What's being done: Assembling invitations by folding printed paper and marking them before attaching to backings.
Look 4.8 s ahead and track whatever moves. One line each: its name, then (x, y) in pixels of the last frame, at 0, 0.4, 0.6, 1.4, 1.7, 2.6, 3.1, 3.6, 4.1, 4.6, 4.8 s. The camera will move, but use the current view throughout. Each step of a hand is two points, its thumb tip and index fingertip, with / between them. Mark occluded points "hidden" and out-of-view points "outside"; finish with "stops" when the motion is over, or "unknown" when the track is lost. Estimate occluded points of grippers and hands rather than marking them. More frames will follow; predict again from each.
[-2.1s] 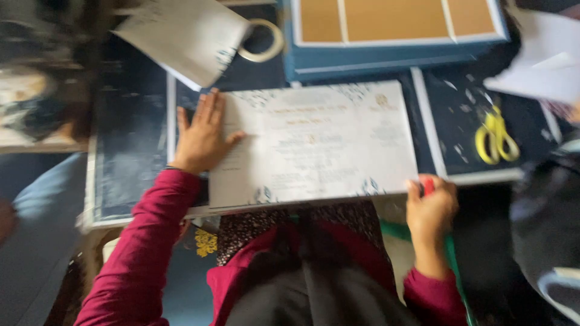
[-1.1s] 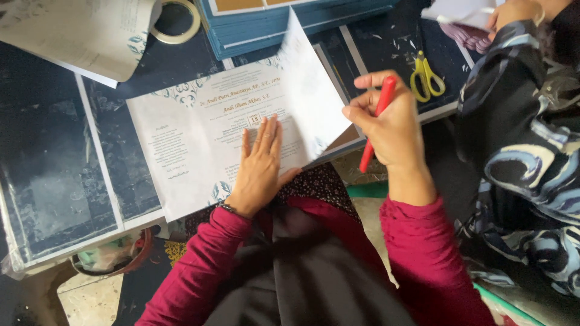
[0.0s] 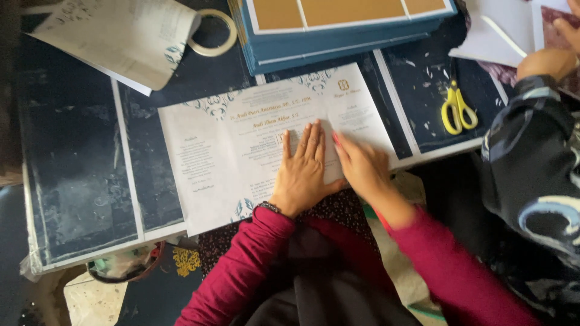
red pen: (364, 186) (352, 167) (367, 206) (366, 216) (367, 214) (358, 161) (347, 190) (266, 242) (260, 205) (244, 152) (268, 258)
left hand: (346, 184)/(323, 132) (341, 177)/(319, 131) (335, 170)/(319, 133) (329, 168)/(316, 134) (201, 192)/(156, 170) (183, 179)/(179, 184) (185, 168)/(176, 174) (183, 179)/(175, 183) stops
right hand: (336, 148)/(335, 134) (330, 128)/(330, 120) (345, 167)/(344, 158) (348, 180)/(348, 165) (350, 178)/(350, 164) (350, 124)/(351, 120) (336, 154)/(338, 148) (245, 203)/(247, 192) (236, 167)/(239, 161) (224, 117)/(227, 115) (246, 219)/(247, 201)

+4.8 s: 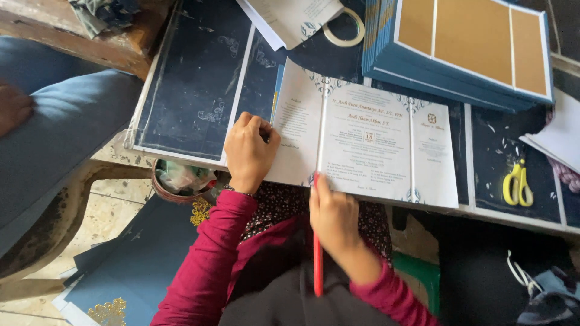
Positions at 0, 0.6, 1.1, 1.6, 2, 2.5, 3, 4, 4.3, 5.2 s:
red pen: (317, 234) (315, 169) (417, 186) (461, 235) (472, 162) (476, 221) (456, 189) (431, 133) (411, 173) (386, 148)
left hand: (272, 134)/(265, 134) (269, 135)/(263, 135) (265, 136)/(261, 135) (266, 134)/(268, 133) (269, 123)/(266, 120) (264, 131)/(265, 125) (266, 128)/(262, 115) (268, 131)/(261, 121) stops
right hand: (313, 191)/(319, 176) (314, 130)/(316, 119) (430, 156)/(432, 151) (452, 212)/(457, 198) (451, 135)/(445, 128) (448, 204)/(442, 190) (427, 174)/(436, 182) (402, 113)/(413, 104) (382, 161)/(391, 163) (357, 138)/(364, 140)

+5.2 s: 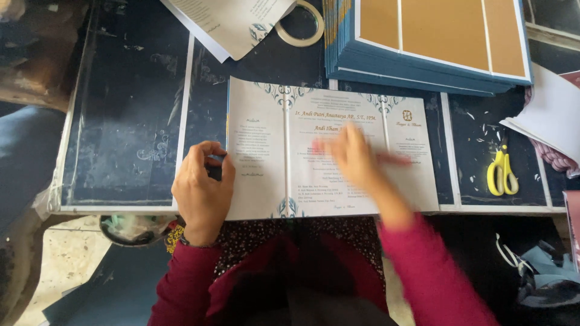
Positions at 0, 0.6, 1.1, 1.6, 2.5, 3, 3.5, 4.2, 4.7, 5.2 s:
red pen: (361, 154) (350, 172) (339, 209) (315, 149) (293, 151) (284, 189) (338, 109) (413, 146) (253, 117) (302, 164)
left hand: (224, 160)/(217, 150) (222, 161)/(217, 152) (224, 161)/(218, 155) (221, 161)/(215, 155) (218, 159)/(211, 151) (210, 158)/(207, 152) (227, 159)/(226, 156) (227, 158)/(227, 156) (174, 160)/(184, 148) (248, 192)/(243, 183)
right hand: (329, 146)/(337, 148) (310, 166)/(325, 171) (303, 213)/(289, 207) (264, 139)/(290, 139) (250, 149)/(244, 154) (258, 205)/(254, 215) (308, 99)/(308, 101) (413, 116)/(412, 108) (227, 100)/(219, 88) (273, 227)/(267, 220)

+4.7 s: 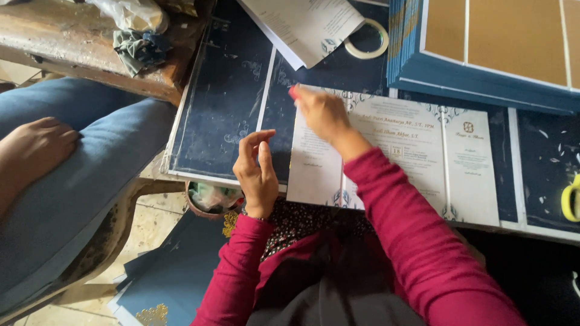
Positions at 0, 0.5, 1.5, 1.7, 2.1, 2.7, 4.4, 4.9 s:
white printed invitation sheet: (394, 156) (394, 156) (394, 156) (394, 156) (394, 156) (399, 154) outside outside
red pen: (319, 118) (360, 163) (453, 265) (448, 228) (441, 180) (346, 238) hidden hidden
left hand: (260, 142)/(267, 134) (313, 177)/(310, 169) (308, 167)/(309, 167) (307, 165)/(309, 166) (305, 165)/(308, 167) (307, 167)/(302, 145) outside outside
right hand: (299, 101)/(293, 91) (331, 213)/(325, 206) (450, 225)/(456, 210) (445, 184)/(447, 176) (439, 146)/(442, 136) (341, 198)/(350, 179) unknown

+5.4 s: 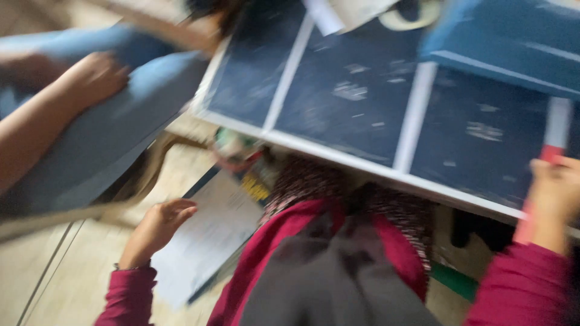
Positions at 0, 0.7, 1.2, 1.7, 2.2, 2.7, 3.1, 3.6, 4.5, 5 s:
red pen: (538, 195) (527, 202) (527, 200) (520, 198) (553, 197) (517, 130) (511, 132) (524, 234) (409, 186) (429, 135)
blue and tan backing board: hidden outside outside outside (410, 140) (411, 122) (404, 124) stops
left hand: (195, 212)/(194, 210) (530, 22)/(528, 7) (526, 28)/(529, 22) outside (342, 178)/(347, 175) (366, 170)/(367, 111) (363, 171)/(366, 110) (366, 170)/(366, 110) (347, 175)/(357, 127) (341, 176)/(354, 129)
right hand: (533, 165)/(552, 160) (540, 168)/(547, 165) (540, 165)/(546, 162) (530, 165)/(543, 161) (570, 161)/outside (484, 96)/(494, 99) (474, 98)/(477, 101) (464, 200)/(487, 211) (354, 164)/(362, 166) (381, 108)/(396, 117)

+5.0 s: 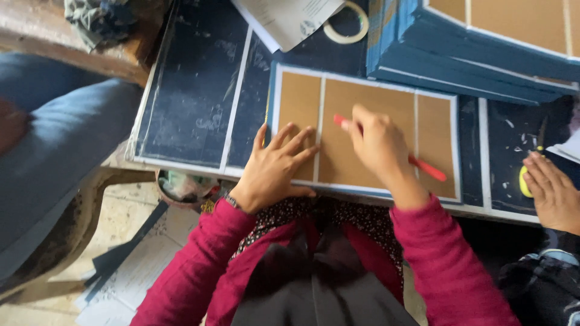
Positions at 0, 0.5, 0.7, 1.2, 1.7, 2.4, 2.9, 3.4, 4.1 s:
red pen: (390, 149) (365, 102) (368, 122) (417, 179) (420, 178) (357, 200) (351, 188) (400, 200) (476, 220)
white printed invitation sheet: (285, 18) (285, 18) (285, 18) outside outside (412, 94) (474, 209) (402, 165) (375, 130)
left hand: (312, 199)/(317, 149) (311, 198)/(317, 148) (317, 199)/(316, 151) outside outside (410, 161)/(391, 169) (433, 242)/(438, 239) (296, 164)/(297, 167) (258, 168)/(254, 170)
right hand: (341, 125)/(356, 133) (326, 82)/(327, 80) (328, 99)/(336, 104) (419, 150)/(407, 145) (424, 147)/(409, 146) (353, 167)/(349, 169) (533, 187)/(528, 162) (540, 172)/(530, 154) (469, 189)/(474, 190)

